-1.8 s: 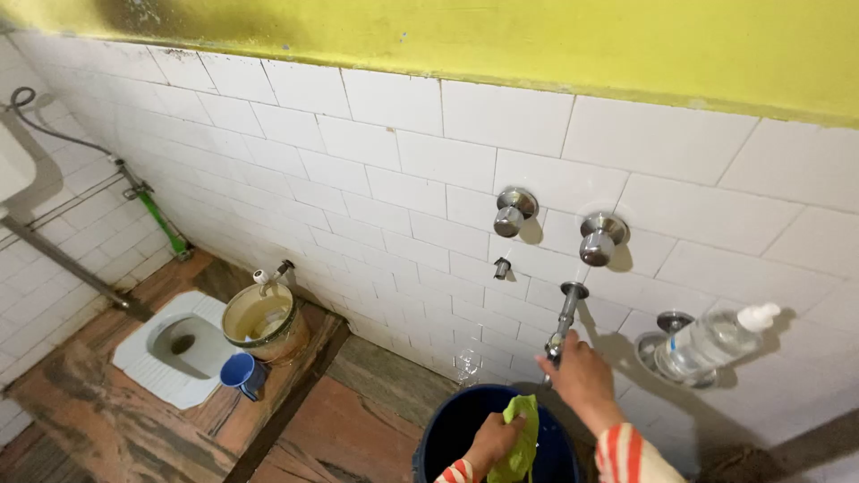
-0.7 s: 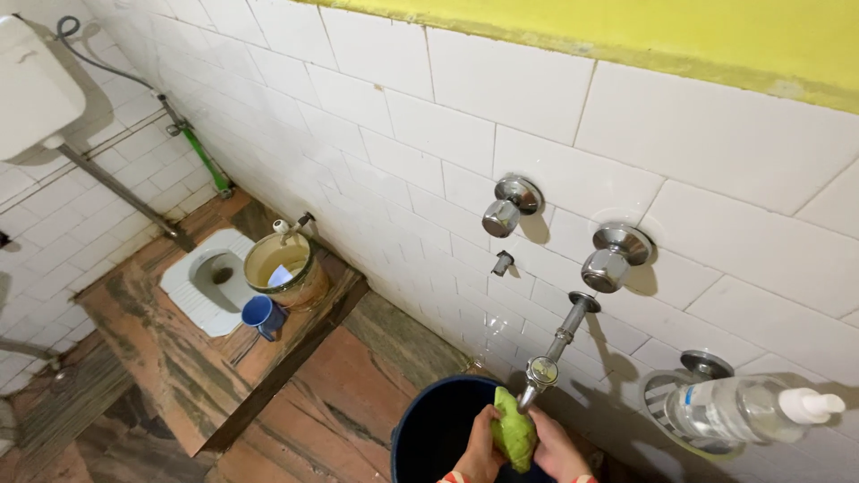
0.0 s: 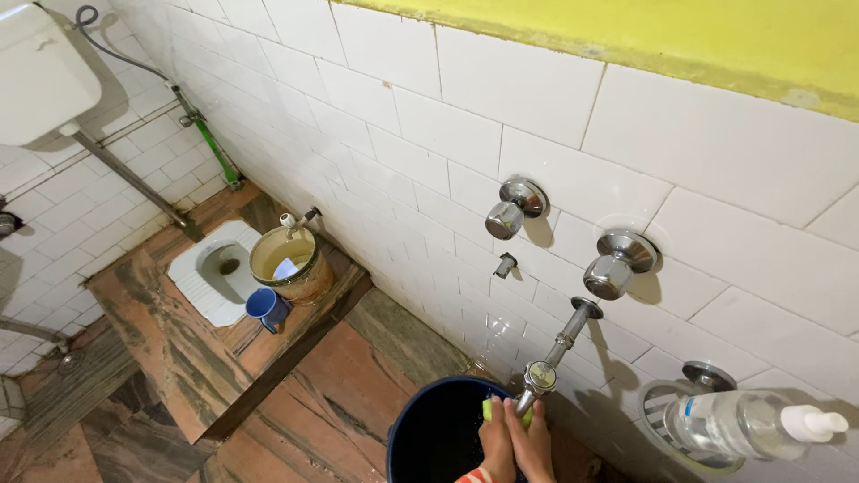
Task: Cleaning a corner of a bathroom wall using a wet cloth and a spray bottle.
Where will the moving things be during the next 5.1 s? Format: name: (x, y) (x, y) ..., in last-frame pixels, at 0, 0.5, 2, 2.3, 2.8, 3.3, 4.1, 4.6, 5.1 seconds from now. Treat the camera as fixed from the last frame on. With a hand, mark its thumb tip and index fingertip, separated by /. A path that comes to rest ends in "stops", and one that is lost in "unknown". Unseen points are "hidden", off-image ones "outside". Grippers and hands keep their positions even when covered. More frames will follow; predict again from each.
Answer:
green cloth: (507, 411) (513, 424) (506, 405) (520, 424) (510, 400) (507, 438) (518, 424) (516, 435) (517, 425)
left hand: (493, 399)/(511, 408) (500, 395)/(512, 418) (520, 404)/(520, 407) (514, 410)/(527, 411) (513, 401)/(510, 403) (500, 406)/(502, 414) (488, 410)/(497, 399) (521, 392)/(525, 409) (534, 421)/(519, 410)
right hand: (508, 402)/(525, 400) (531, 405)/(522, 409) (513, 427)/(515, 412) (523, 402)/(527, 401) (526, 399)/(523, 416) (530, 427)/(523, 415) (528, 426)/(535, 407) (522, 411)/(523, 407) (538, 393)/(532, 355)

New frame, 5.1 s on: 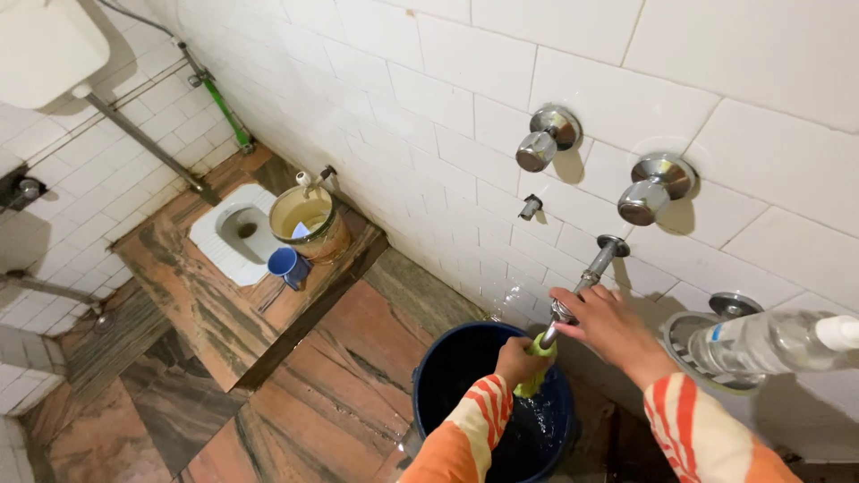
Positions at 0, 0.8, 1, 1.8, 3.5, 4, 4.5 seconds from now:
green cloth: (536, 365) (499, 349) (495, 343) (500, 349) (533, 325) (496, 316) (503, 305)
left hand: (552, 361)/(537, 352) (498, 334)/(503, 334) (481, 320)/(493, 325) (475, 309)/(484, 308) (525, 278)/(529, 299) (501, 279)/(491, 278) (501, 301)/(497, 296)
right hand: (560, 327)/(555, 292) (567, 293)/(580, 294) (552, 287)/(569, 284) (510, 341)/(522, 319) (543, 291)/(532, 295) (497, 319)/(511, 302) (511, 305)/(522, 303)

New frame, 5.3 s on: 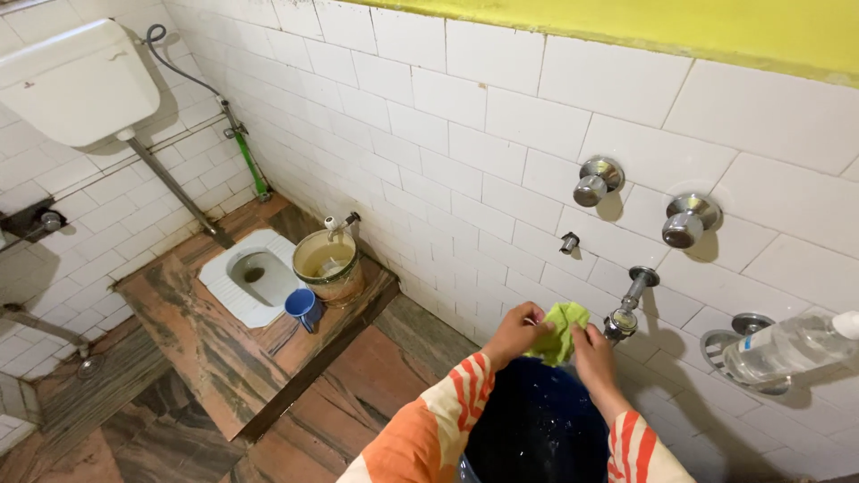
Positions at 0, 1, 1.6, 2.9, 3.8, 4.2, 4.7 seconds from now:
green cloth: (560, 331) (572, 341) (559, 358) (580, 394) (631, 471) outside hidden
left hand: (550, 325)/(540, 322) (512, 336)/(506, 342) (515, 328)/(555, 334) (550, 343)/(564, 344) (608, 399)/(628, 393) outside unknown
right hand: (575, 326)/(570, 333) (577, 325)/(567, 334) (581, 342)/(564, 343) (600, 387)/(572, 387) outside/(682, 478) outside unknown

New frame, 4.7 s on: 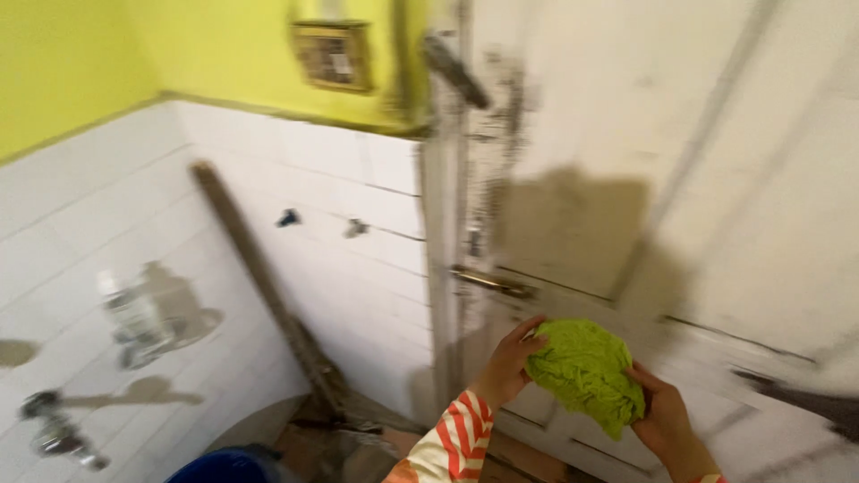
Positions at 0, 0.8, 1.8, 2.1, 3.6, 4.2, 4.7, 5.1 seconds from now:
green cloth: (587, 370) outside outside outside outside outside outside outside
left hand: (542, 337)/(546, 319) outside outside outside outside outside outside outside
right hand: (633, 369)/(614, 356) outside outside outside outside outside outside outside

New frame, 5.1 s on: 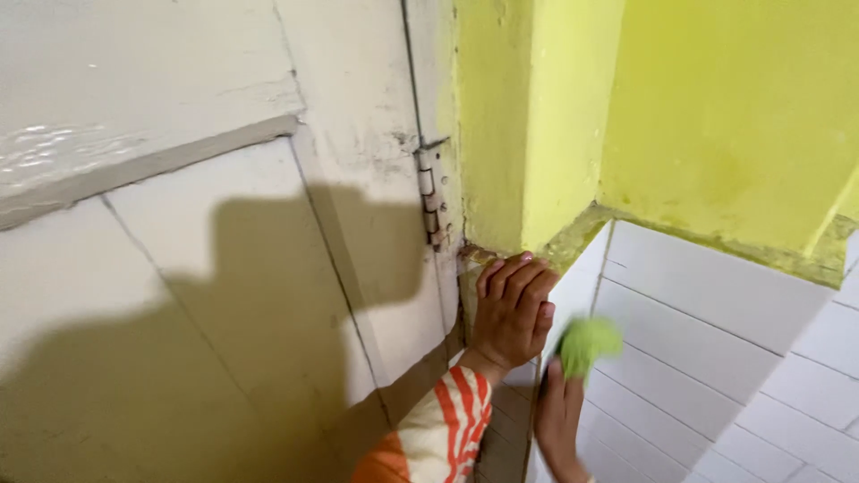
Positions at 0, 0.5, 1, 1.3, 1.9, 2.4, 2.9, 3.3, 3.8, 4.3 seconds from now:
green cloth: (587, 345) (590, 373) (704, 202) (653, 267) (716, 270) (704, 334) (670, 403) (725, 289) (643, 370) (675, 299)
left hand: (553, 302)/(556, 271) (547, 303)/(550, 268) (554, 310)/(546, 268) (554, 298)/(548, 262) (575, 295)/(577, 258) (618, 260)/(632, 248) (674, 238)/(680, 241) (686, 222)/(692, 229) (680, 214)/(676, 222) (674, 218)/(671, 223)
right hand: (557, 364)/(563, 343) (563, 381)/(566, 367) (700, 212)/(696, 191) (635, 313)/(629, 281) (688, 305)/(689, 278) (712, 366)/(698, 340) (676, 413)/(651, 388) (707, 333)/(698, 311) (640, 382)/(627, 365) (666, 324)/(655, 293)

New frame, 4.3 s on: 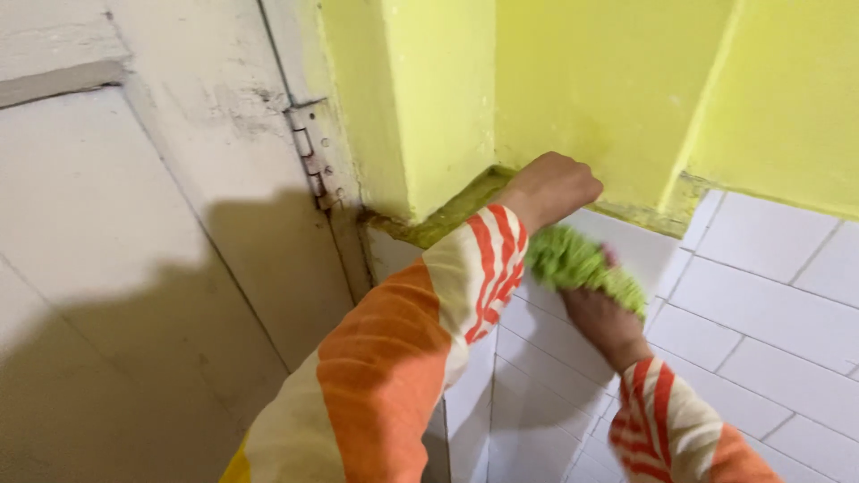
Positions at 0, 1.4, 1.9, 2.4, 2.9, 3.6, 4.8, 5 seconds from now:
green cloth: (580, 267) (624, 236) (538, 366) (567, 204) (561, 326) (563, 364) (515, 221) (503, 289)
left hand: (574, 190)/(572, 195) (513, 212)/(514, 220) (484, 231)/(490, 232) (482, 226)/(489, 225) (477, 227)/(490, 227) (461, 233)/(468, 218) (422, 249)/(434, 242) (418, 247)/(430, 239)
right hand: (573, 290)/(563, 262) (611, 270)/(611, 251) (543, 372)/(537, 351) (561, 231)/(553, 205) (578, 337)/(566, 317) (574, 376)/(561, 354) (490, 228)/(477, 220) (489, 287)/(481, 290)

